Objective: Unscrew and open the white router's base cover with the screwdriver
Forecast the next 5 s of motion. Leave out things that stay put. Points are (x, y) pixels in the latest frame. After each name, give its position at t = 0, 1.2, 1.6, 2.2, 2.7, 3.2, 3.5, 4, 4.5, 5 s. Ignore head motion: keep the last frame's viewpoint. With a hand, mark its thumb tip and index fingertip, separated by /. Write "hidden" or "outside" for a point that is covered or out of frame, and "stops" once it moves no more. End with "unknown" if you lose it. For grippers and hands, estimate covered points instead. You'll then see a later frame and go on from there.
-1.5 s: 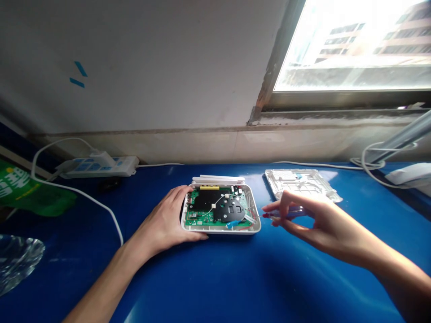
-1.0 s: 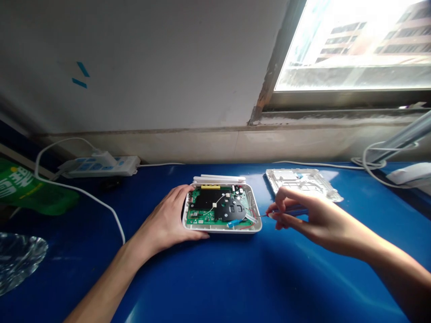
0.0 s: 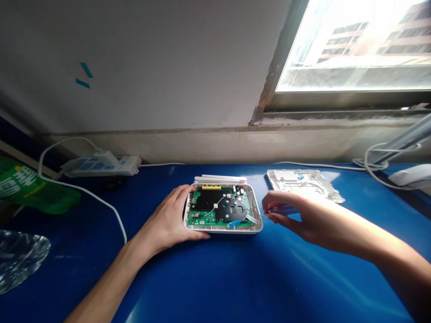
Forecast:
screwdriver with clear blue and red handle: (283, 211) (281, 211) (280, 213) (281, 215) (278, 216) (278, 217) (280, 219) (279, 219) (294, 221) (288, 217)
left hand: (206, 235)/(197, 188) (206, 235)/(198, 187) (206, 235)/(198, 187) (206, 236)/(197, 188) (207, 237)/(197, 189) (206, 233)/(196, 191) (204, 229)/(198, 191) (201, 226)/(200, 196) (203, 224)/(208, 217) (200, 214)/(213, 201)
right hand: (266, 216)/(263, 216) (269, 217)/(266, 214) (272, 217)/(271, 219) (271, 219)/(267, 221) (273, 220)/(272, 219) (273, 217)/(275, 216) (273, 218)/(277, 218) (273, 219)/(276, 219) (289, 223)/(284, 218) (283, 214)/(277, 211)

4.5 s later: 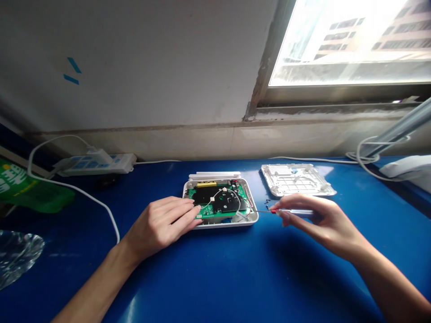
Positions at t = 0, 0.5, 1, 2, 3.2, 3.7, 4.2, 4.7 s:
screwdriver with clear blue and red handle: (284, 212) (280, 209) (263, 216) (272, 250) stops
green circuit board: (215, 200) (216, 198) (214, 201) (209, 198) (205, 200) (203, 206) (192, 205) (189, 203)
white router casing: (220, 204) (220, 204) (220, 204) (220, 204) (210, 215) stops
blue fiber connector on thin cable: (226, 221) hidden hidden hidden hidden hidden hidden (227, 237)
left hand: (197, 218)/(201, 212) (194, 209)/(206, 195) (194, 213)/(204, 200) (193, 207)/(195, 186) (187, 198)/(177, 171) (187, 207)/(189, 182) (175, 198)/(174, 168) (169, 194)/(171, 169)
right hand: (281, 214)/(276, 210) (275, 206)/(270, 205) (260, 210)/(255, 205) (226, 188)/(221, 191) (226, 194)/(221, 188) (226, 193)/(218, 189) (225, 193)/(217, 189) (225, 195)/(215, 191)

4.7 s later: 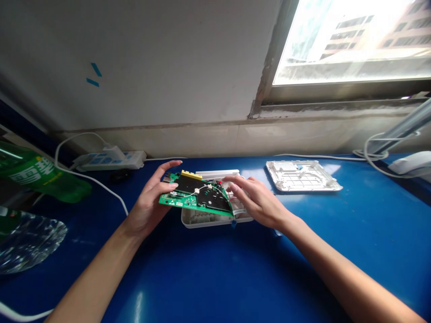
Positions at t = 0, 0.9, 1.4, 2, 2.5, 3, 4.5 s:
green circuit board: (197, 194) (198, 182) (208, 181) (215, 192) (217, 191) (214, 191) (212, 199)
blue fiber connector on thin cable: (234, 223) (224, 219) (231, 226) hidden hidden hidden (238, 232)
left hand: (179, 183)/(180, 162) (180, 177)/(171, 154) (190, 187)/(184, 172) (187, 198)/(188, 201) (186, 199)/(191, 203) (195, 191)/(190, 172) (195, 189)/(190, 179)
right hand: (231, 187)/(221, 184) (230, 185)/(228, 170) (237, 182)/(238, 170) (245, 191)/(248, 193) (249, 188)/(248, 184) (245, 186)/(242, 166) (248, 204)/(233, 193)

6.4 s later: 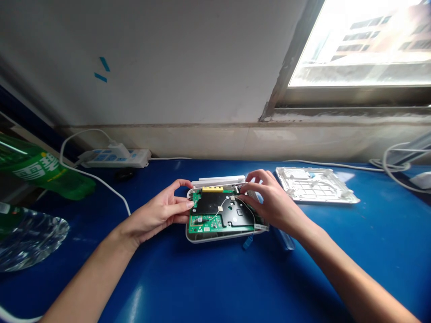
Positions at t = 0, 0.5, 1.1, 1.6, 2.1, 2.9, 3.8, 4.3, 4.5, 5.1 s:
green circuit board: (221, 210) (220, 212) (221, 213) (223, 212) (224, 212) (223, 212) (224, 214) stops
left hand: (201, 203)/(194, 188) (198, 199)/(193, 185) (198, 201)/(196, 184) (194, 198)/(195, 189) (195, 200)/(196, 189) (196, 201)/(196, 191) (201, 213)/(200, 192) (201, 211)/(203, 190) (198, 213)/(204, 189) (202, 219)/(207, 188)
right hand: (240, 195)/(241, 196) (239, 193)/(240, 194) (240, 194)/(240, 196) (244, 193)/(242, 196) (244, 194)/(243, 197) (241, 193)/(242, 197) (243, 192)/(241, 198) (248, 204)/(244, 189) (246, 202)/(242, 191) (245, 201)/(247, 199)

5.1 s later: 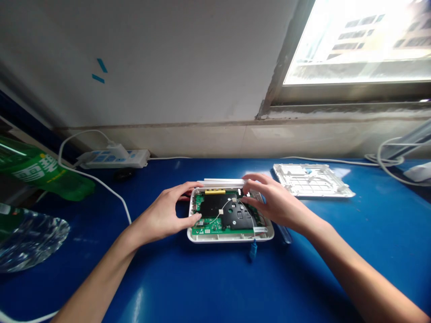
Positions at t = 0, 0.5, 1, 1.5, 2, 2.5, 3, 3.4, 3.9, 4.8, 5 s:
white router base cover: (312, 180) (312, 180) (312, 180) (312, 180) (312, 180) (312, 180) (306, 181) (307, 182) (292, 171) (194, 178) (190, 177)
left hand: (201, 216)/(206, 186) (201, 225)/(206, 186) (201, 224)/(204, 187) (204, 223)/(205, 183) (211, 226)/(207, 183) (210, 226)/(209, 181) (257, 221)/(261, 193) (284, 217)/(287, 203) (284, 186)/(262, 158) (198, 185)/(196, 163) (193, 181)/(191, 160)
right hand: (243, 197)/(245, 196) (244, 195)/(243, 193) (243, 196)/(244, 194) (241, 194)/(244, 194) (244, 205)/(242, 192) (245, 207)/(242, 192) (300, 182)/(300, 169) (308, 180)/(307, 179) (297, 169)/(292, 167) (247, 225)/(251, 214) (247, 234)/(251, 227)

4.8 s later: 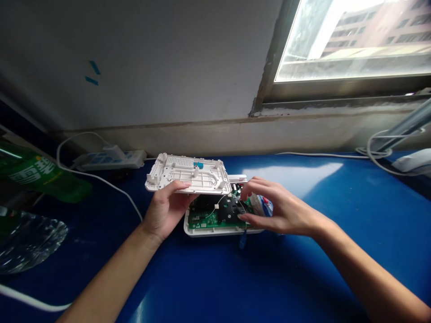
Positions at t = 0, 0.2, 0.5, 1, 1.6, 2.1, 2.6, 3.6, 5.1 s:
blue fiber connector on thin cable: (242, 241) (246, 248) (257, 237) hidden hidden hidden (232, 183) (217, 180) (217, 173)
left hand: (192, 181)/(191, 161) (188, 178)/(186, 158) (186, 179)/(188, 161) (188, 180)/(189, 163) (188, 179)/(189, 162) (189, 180)/(189, 163) (171, 174)/(183, 156) (166, 169)/(178, 154) (166, 170)/(178, 153)
right hand: (242, 218)/(245, 208) (241, 227)/(245, 220) (247, 212)/(244, 205) (256, 250)/(258, 232) (250, 211)/(252, 203) (250, 191)/(245, 187) (231, 188)/(234, 185) (225, 180)/(221, 180) (226, 174)/(229, 181)

